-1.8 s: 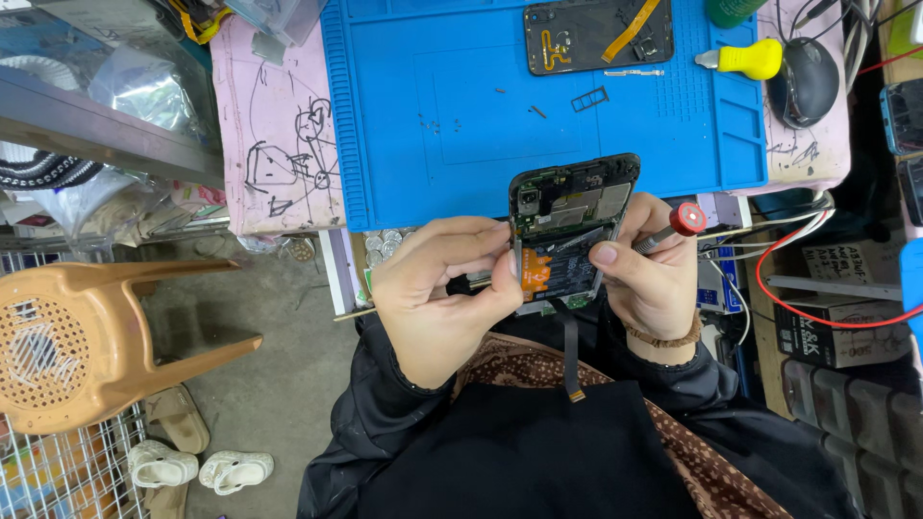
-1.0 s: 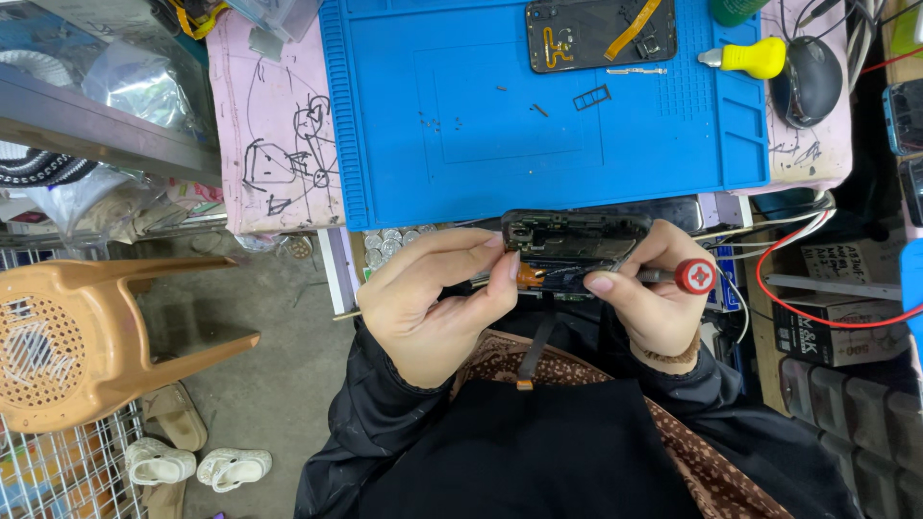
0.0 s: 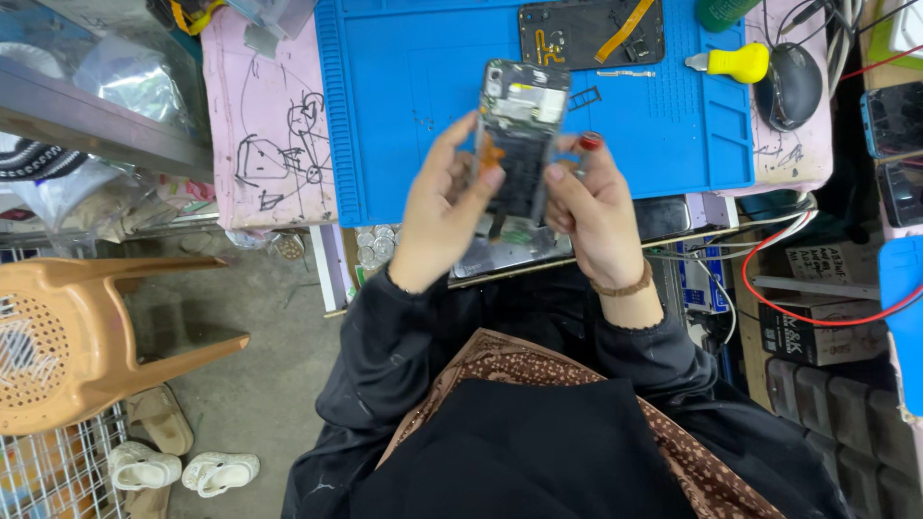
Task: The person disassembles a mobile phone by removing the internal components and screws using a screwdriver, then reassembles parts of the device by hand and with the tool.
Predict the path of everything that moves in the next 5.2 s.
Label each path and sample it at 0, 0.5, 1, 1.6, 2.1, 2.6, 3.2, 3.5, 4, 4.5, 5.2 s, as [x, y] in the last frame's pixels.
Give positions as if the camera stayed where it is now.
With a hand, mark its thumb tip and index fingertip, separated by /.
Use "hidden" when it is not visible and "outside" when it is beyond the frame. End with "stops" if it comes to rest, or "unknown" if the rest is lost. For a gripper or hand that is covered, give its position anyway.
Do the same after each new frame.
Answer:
opened smartphone with exposed board and battery: [516, 144] [486, 148] [488, 148] [494, 152] [500, 143] [477, 147] [477, 149] [481, 146] [475, 150] [480, 151] [484, 158]
precision screwdriver with red cap: [577, 151] [647, 103] [648, 92] [594, 105] [627, 89] [627, 84] [599, 79] [595, 83] [560, 84] [552, 80] [567, 90]
left hand: [496, 176]/[477, 120] [457, 137]/[467, 109] [495, 195]/[456, 104] [501, 187]/[463, 97] [530, 162]/[526, 160] [527, 167]/[523, 164] [523, 160]/[522, 151] [532, 158]/[532, 150] [530, 158]/[525, 157] [531, 163]/[530, 155] [473, 162]/[475, 152]
right hand: [556, 173]/[562, 157] [666, 97]/[677, 81] [662, 84]/[711, 47] [603, 97]/[646, 63] [648, 72]/[687, 47] [644, 66]/[682, 44] [592, 81]/[644, 53] [592, 86]/[642, 50] [545, 95]/[572, 48] [541, 105]/[566, 51] [550, 111]/[584, 62]

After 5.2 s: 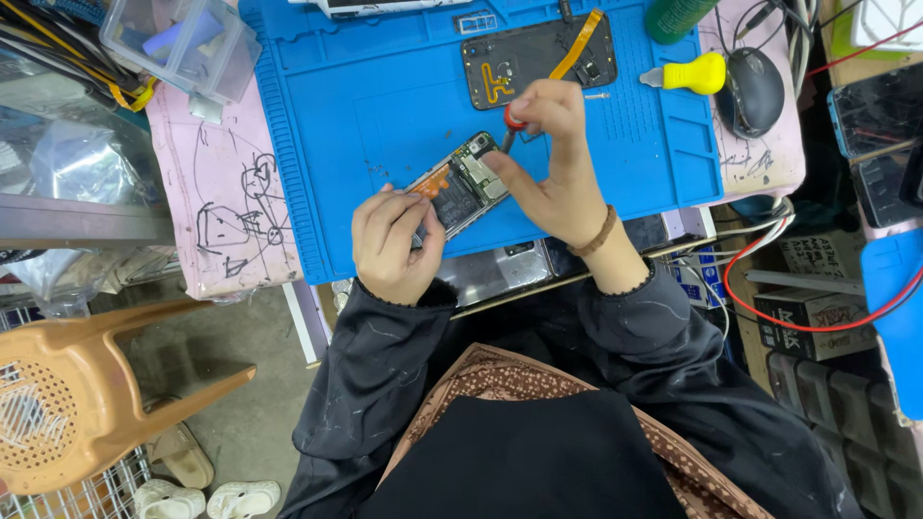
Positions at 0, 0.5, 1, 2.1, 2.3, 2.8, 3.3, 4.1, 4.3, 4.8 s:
opened smartphone with exposed board and battery: [444, 198] [448, 196] [466, 188] [466, 188] [466, 188] [458, 181] [456, 186] [466, 192] stops
left hand: [429, 208]/[426, 201] [429, 206]/[424, 200] [481, 176]/[463, 117] [512, 151]/[508, 136] [517, 149]/[500, 134] [496, 194]/[483, 146] [494, 195]/[485, 154] [506, 150]/[505, 134] [507, 133]/[489, 128] [514, 148]/[492, 141]
right hand: [499, 153]/[522, 109] [512, 139]/[533, 93] [498, 147]/[510, 108] [516, 141]/[522, 97] [513, 141]/[521, 94] [522, 129]/[543, 79] [490, 147]/[494, 107] [495, 147]/[489, 118] [498, 131]/[500, 99] [510, 136]/[506, 98]

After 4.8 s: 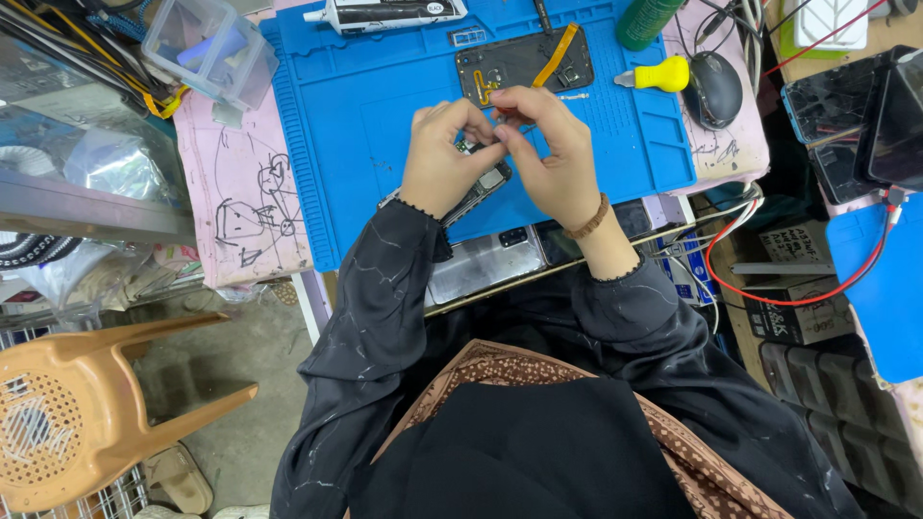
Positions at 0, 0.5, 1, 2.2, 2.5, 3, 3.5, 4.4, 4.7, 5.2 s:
opened smartphone with exposed board and battery: [466, 187] [466, 179] [483, 177] [436, 192] stops
precision screwdriver with red cap: [500, 120] [545, 118] [546, 139] [543, 153] stops
small black plastic board cover bracket: hidden hidden hidden hidden hidden [484, 161] [489, 161] [445, 182] [365, 162] [346, 168]
left hand: [508, 147]/[488, 140] [498, 178]/[498, 150] [511, 189]/[508, 166] [460, 221]/[417, 149] [458, 221]/[417, 150] [458, 220]/[418, 155] [457, 220]/[419, 156] [439, 207]/[433, 181] [354, 170]/[346, 169] [388, 178]/[350, 142]
right hand: [505, 131]/[500, 95] [551, 113]/[562, 69] [541, 144]/[540, 96] [493, 179]/[490, 158] [491, 186]/[485, 169] [498, 178]/[497, 141] [493, 173]/[494, 160] [458, 207]/[457, 194] [500, 178]/[495, 166] [528, 160]/[526, 154]

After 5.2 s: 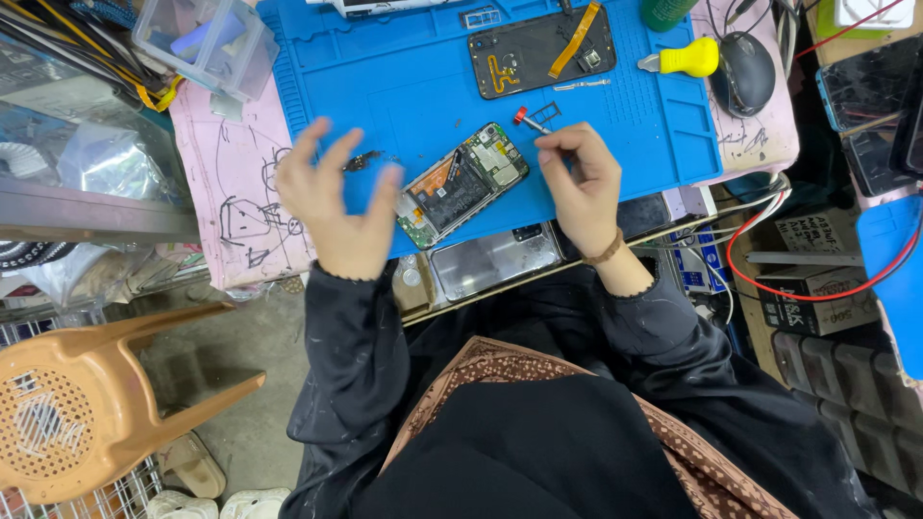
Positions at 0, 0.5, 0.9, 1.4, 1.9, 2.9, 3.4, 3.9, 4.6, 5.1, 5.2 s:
precision screwdriver with red cap: [555, 140] [555, 140] [555, 140] [555, 140] [555, 140] [555, 140] [550, 139] [559, 83] [535, 104] [524, 106] [529, 109]
left hand: [398, 175]/[358, 138] [467, 231]/[420, 172] [469, 231]/[420, 175] [472, 233]/[431, 176] [468, 227]/[439, 169] [463, 225]/[444, 163] [463, 227]/[436, 165] [512, 219]/[496, 146] [518, 206]/[518, 169] stops
right hand: [544, 152]/[542, 145] [514, 187]/[522, 161] [513, 185]/[527, 158] [512, 164]/[521, 127] [518, 150]/[529, 136] [540, 147]/[538, 139] [541, 144]/[533, 120] [562, 81]/[594, 26] [535, 101]/[557, 46] [523, 121]/[533, 70] [523, 109]/[534, 61]

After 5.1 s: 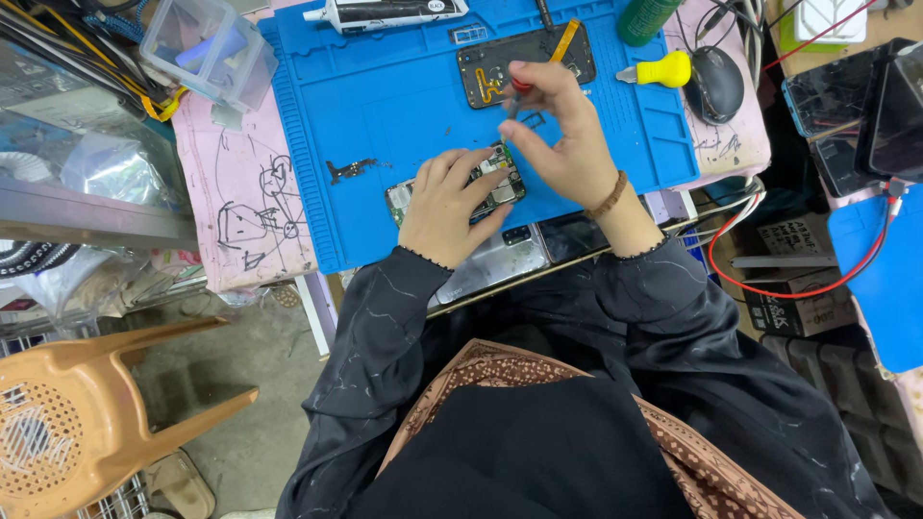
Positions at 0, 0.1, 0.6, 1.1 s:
left hand: [508, 209]/[504, 173] [506, 207]/[502, 168] [516, 137]/[516, 113] [517, 127]/[510, 115]
right hand: [511, 126]/[519, 77] [511, 114]/[520, 68] [522, 108]/[514, 72] [522, 112]/[525, 63]

